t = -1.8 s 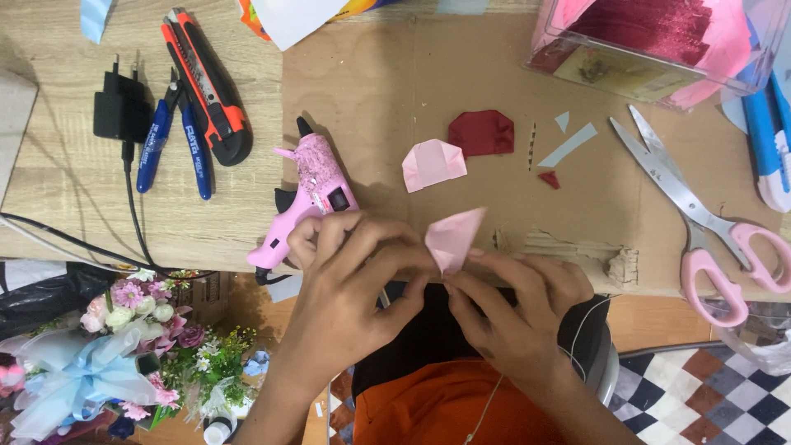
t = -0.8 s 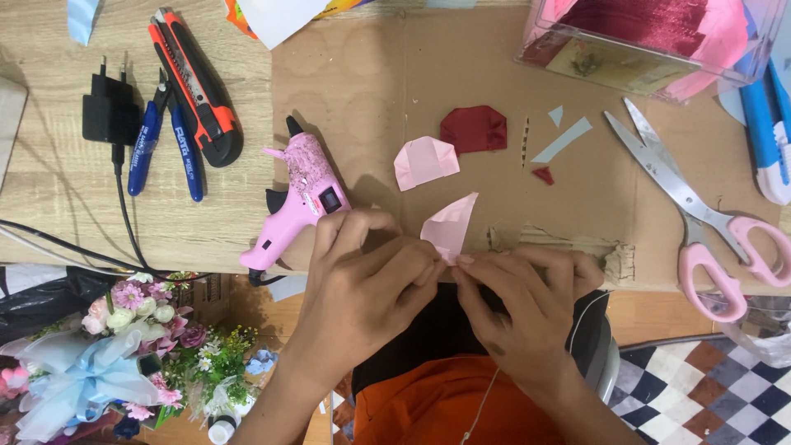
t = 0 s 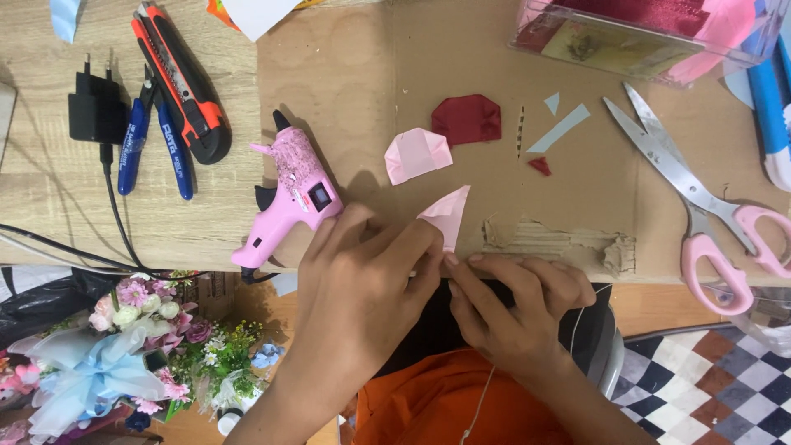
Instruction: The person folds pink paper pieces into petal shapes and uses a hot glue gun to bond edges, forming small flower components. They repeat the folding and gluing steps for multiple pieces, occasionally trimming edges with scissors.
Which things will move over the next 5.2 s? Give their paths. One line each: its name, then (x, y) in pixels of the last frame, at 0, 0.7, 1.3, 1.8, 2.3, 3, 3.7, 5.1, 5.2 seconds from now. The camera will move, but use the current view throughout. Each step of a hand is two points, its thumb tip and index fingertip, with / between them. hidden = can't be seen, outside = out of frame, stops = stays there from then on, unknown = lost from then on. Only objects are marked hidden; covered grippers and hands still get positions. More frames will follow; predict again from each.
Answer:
pink hot glue gun: (297, 188) (297, 188) (297, 188) (297, 188) (297, 188) (297, 188) (297, 188) (243, 280) (303, 289)
folded pink petal: (447, 218) (448, 217) (451, 209) (441, 220) (434, 230) (431, 231) (430, 232) (403, 227) (410, 223)
left hand: (422, 239)/(412, 266) (419, 244)/(422, 251) (417, 255)/(432, 239) (401, 259)/(429, 245) (414, 296)/(436, 265) (414, 294)/(431, 264) (381, 287)/(363, 306) (287, 297)/(286, 284) (334, 314)/(328, 305)
right hand: (459, 275)/(451, 259) (459, 272)/(453, 255) (472, 259)/(452, 257) (475, 261)/(454, 257) (470, 260)/(451, 259) (472, 263)/(449, 259) (437, 256)/(440, 257) (456, 255)/(436, 250) (456, 254)/(443, 248)

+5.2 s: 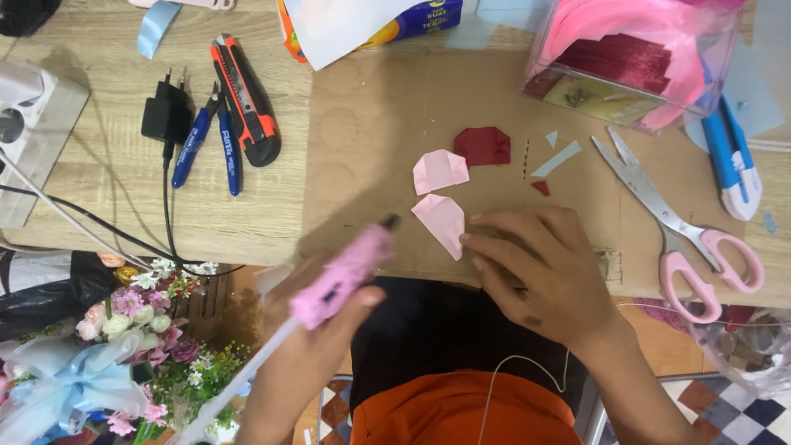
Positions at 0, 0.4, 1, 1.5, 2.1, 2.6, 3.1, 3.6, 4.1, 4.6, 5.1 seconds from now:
pink hot glue gun: (342, 274) (410, 264) (404, 266) (398, 268) (401, 272) (392, 273) (398, 273) (391, 274) (346, 227) (342, 192) (342, 192)
folded pink petal: (441, 221) (443, 213) (440, 214) (441, 215) (441, 218) (441, 219) (440, 221) (442, 220) (452, 233) (460, 239) (461, 236)
left hand: (374, 294)/(364, 289) (436, 269)/(406, 264) (430, 268)/(399, 267) (428, 270)/(391, 272) (431, 277)/(379, 280) (423, 282)/(371, 283) (428, 281)/(383, 274) (420, 286)/(366, 288) (345, 253)/(331, 212) (408, 277)/(391, 256) (461, 261)/(456, 264)
right hand: (478, 250)/(469, 243) (486, 255)/(468, 231) (476, 252)/(462, 240) (470, 252)/(457, 241) (471, 253)/(460, 244) (470, 254)/(457, 246) (476, 258)/(459, 248) (473, 254)/(461, 247) (483, 263)/(474, 254) stops

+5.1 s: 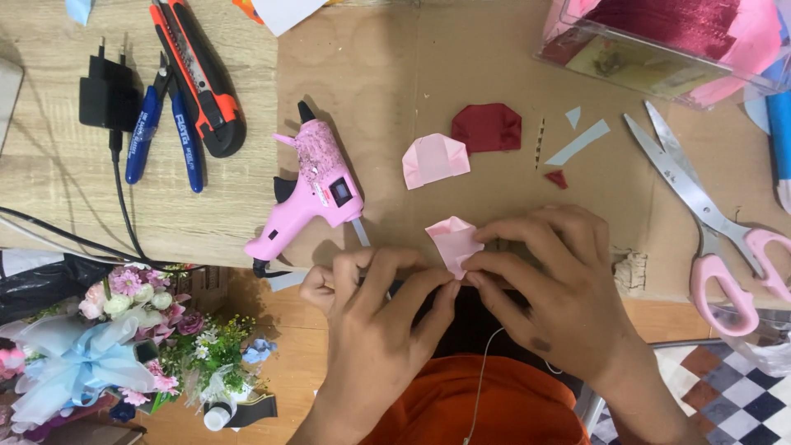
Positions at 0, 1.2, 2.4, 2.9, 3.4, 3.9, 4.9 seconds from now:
folded pink petal: (454, 244) (460, 233) (459, 235) (460, 235) (457, 235) (462, 257) (372, 171)
left hand: (452, 276)/(447, 279) (440, 258)/(430, 265) (441, 275)/(449, 258) (433, 289)/(452, 259) (433, 284)/(453, 260) (424, 282)/(424, 263) (372, 162)/(351, 171)
right hand: (471, 268)/(473, 267) (477, 272)/(470, 256) (489, 279)/(465, 263) (481, 278)/(466, 259) (480, 278)/(468, 265) (472, 304)/(481, 304) (442, 161)/(465, 109)

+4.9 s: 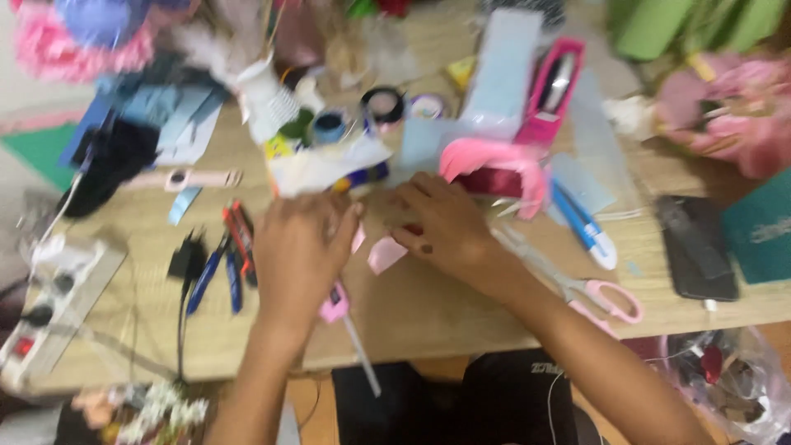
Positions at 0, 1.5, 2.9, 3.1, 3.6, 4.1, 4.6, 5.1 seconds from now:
rectangular pink strip: hidden (558, 95) (502, 235) (502, 235) (502, 235) (501, 229) (430, 309) (423, 304)
left hand: (356, 209)/(346, 224) (501, 156)/(484, 145) (466, 165)/(459, 174) (445, 152)/(450, 163) (497, 165)/(476, 167) (495, 247)/(497, 254) (421, 336)/(428, 321) (452, 351)/(434, 313)
right hand: (394, 224)/(401, 200) (586, 87)/(572, 90) (501, 155)/(502, 152) (495, 150)/(502, 154) (510, 164)/(507, 152) (538, 240)/(532, 252) (475, 324)/(452, 311) (453, 350)/(436, 313)

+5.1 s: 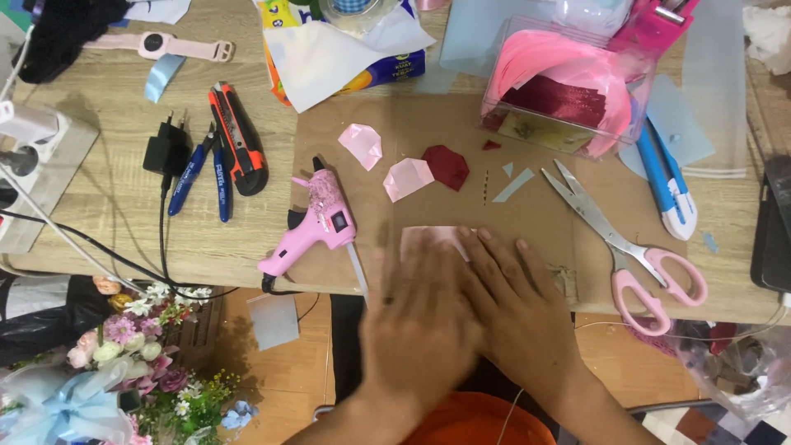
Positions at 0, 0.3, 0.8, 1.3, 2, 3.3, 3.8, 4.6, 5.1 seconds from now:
pink-handled scissors: (613, 240) (613, 240) (613, 240) (613, 240) (606, 246) (665, 333) (630, 320) (631, 331) (575, 305)
rectangular pink strip: (436, 239) (442, 242) (433, 245) (432, 250) (443, 249) (707, 274) (681, 258) (661, 275) (605, 279)
left hand: (465, 301)/(450, 252) (498, 297)/(442, 229) (453, 303)/(438, 251) (451, 301)/(466, 254) (444, 253)/(431, 243) (731, 297)/(713, 310) (711, 278)/(686, 297) (683, 287)/(642, 321) (624, 291)/(582, 324)
right hand: (464, 296)/(451, 252) (465, 298)/(448, 245) (459, 303)/(446, 256) (477, 297)/(496, 251) (621, 318)/(630, 247) (650, 420)/(658, 339) (600, 389)/(642, 333) (635, 433)/(616, 350) (558, 385)/(583, 341)

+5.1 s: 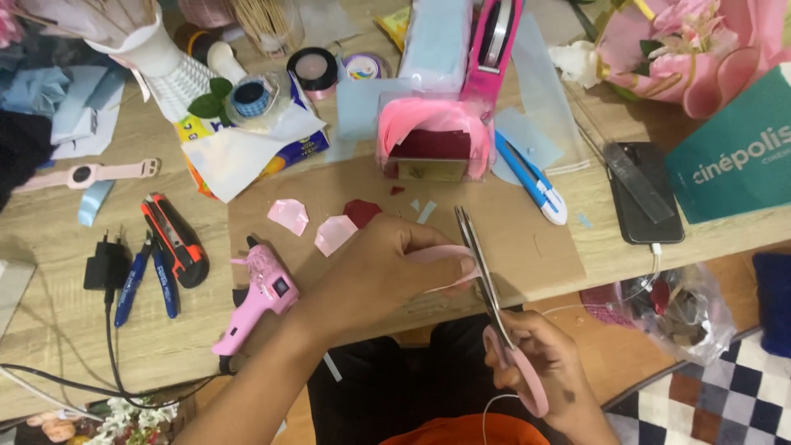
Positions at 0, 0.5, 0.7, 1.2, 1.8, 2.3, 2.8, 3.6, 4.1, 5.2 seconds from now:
pink hot glue gun: (266, 287) (266, 287) (266, 287) (263, 281) (246, 273) (246, 273) (246, 273) (231, 311) (304, 336) (315, 331)
folded pink petal: (335, 234) (335, 234) (335, 234) (335, 234) (333, 228) (311, 217) stops
folded dark red petal: (362, 211) (362, 211) (362, 211) (368, 221) (382, 210) stops
pink-handled scissors: (489, 294) (547, 259) (542, 255) (536, 251) stops
rectangular pink strip: (442, 256) (394, 296) (365, 279) (337, 277) (337, 277) (337, 277) (328, 278) (341, 267) stops
left hand: (469, 263)/(451, 297) (387, 299)/(404, 269) (362, 285)/(361, 268) (274, 265)/(252, 285) (346, 272)/(331, 264) (291, 313)/(296, 317) (328, 315)/(315, 306) (265, 328)/(254, 318) (325, 356)/(309, 389) (334, 351)/(312, 370)
right hand: (495, 369)/(501, 322) (572, 301)/(563, 261) (545, 281)/(545, 262) (377, 215)/(385, 191) (390, 204)/(388, 184) (362, 290)/(354, 277) (346, 322)/(343, 317) (376, 291)/(354, 291) (370, 296)/(351, 301) (371, 297)/(352, 300)

